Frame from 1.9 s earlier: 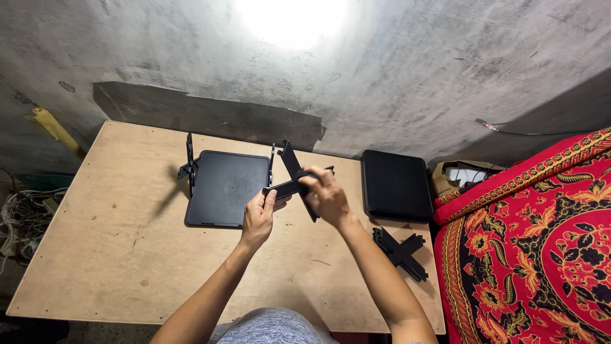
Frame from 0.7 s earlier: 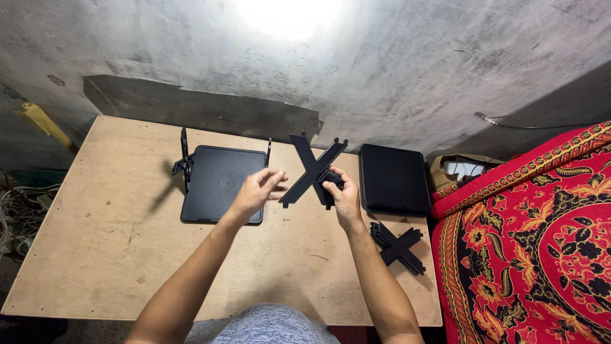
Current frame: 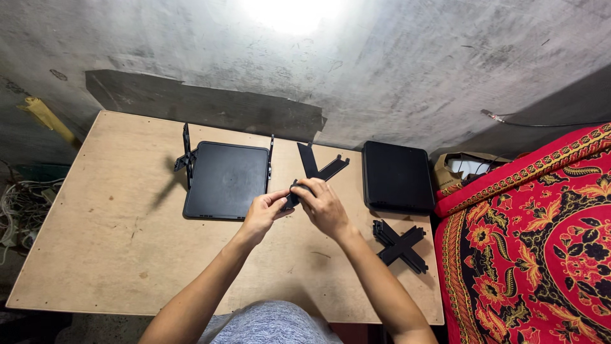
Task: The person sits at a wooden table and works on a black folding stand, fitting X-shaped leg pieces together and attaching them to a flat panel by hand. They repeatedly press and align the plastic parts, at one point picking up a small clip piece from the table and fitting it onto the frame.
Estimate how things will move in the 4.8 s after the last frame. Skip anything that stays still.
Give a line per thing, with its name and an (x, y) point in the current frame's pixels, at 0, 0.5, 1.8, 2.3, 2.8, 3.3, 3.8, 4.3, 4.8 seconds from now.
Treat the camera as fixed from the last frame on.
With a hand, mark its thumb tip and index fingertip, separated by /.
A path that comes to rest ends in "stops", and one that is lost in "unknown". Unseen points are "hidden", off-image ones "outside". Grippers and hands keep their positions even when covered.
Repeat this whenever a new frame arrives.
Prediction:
small black wiping pad: (297, 190) (339, 159) (346, 155) (299, 187) (322, 162) (350, 157) (299, 182) (303, 167) (346, 154)
right hand: (304, 198)/(299, 186) (340, 166)/(338, 152) (345, 158)/(345, 152) (305, 197)/(297, 188) (325, 171)/(323, 157) (350, 159)/(350, 149) (303, 196)/(298, 183) (307, 186)/(305, 172) (342, 158)/(345, 146)

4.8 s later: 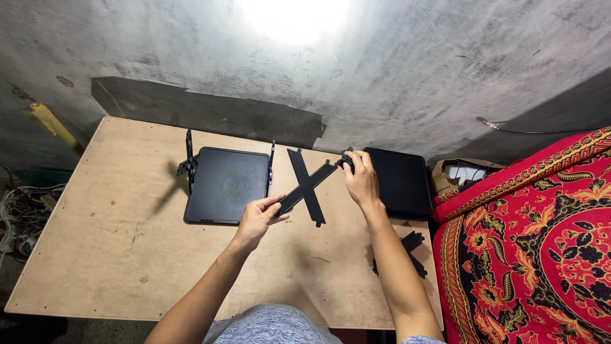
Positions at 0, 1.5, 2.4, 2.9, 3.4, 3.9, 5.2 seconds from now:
small black wiping pad: (347, 159) (348, 157) (329, 154) (344, 160) (293, 191) (338, 156) (346, 165)
right hand: (342, 163)/(345, 151) (345, 158)/(349, 148) (325, 175)/(328, 162) (342, 169)/(341, 161) (297, 203)/(292, 195) (337, 168)/(339, 153) (345, 165)/(346, 158)

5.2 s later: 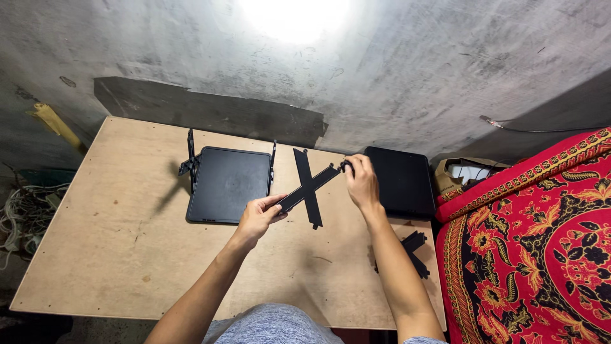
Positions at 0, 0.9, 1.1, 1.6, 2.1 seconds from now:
small black wiping pad: (347, 165) (346, 161) (295, 188) (353, 164) (317, 175)
right hand: (345, 165)/(347, 157) (341, 166)/(343, 160) (299, 206)/(295, 191) (351, 165)/(353, 156) (324, 185)/(315, 172)

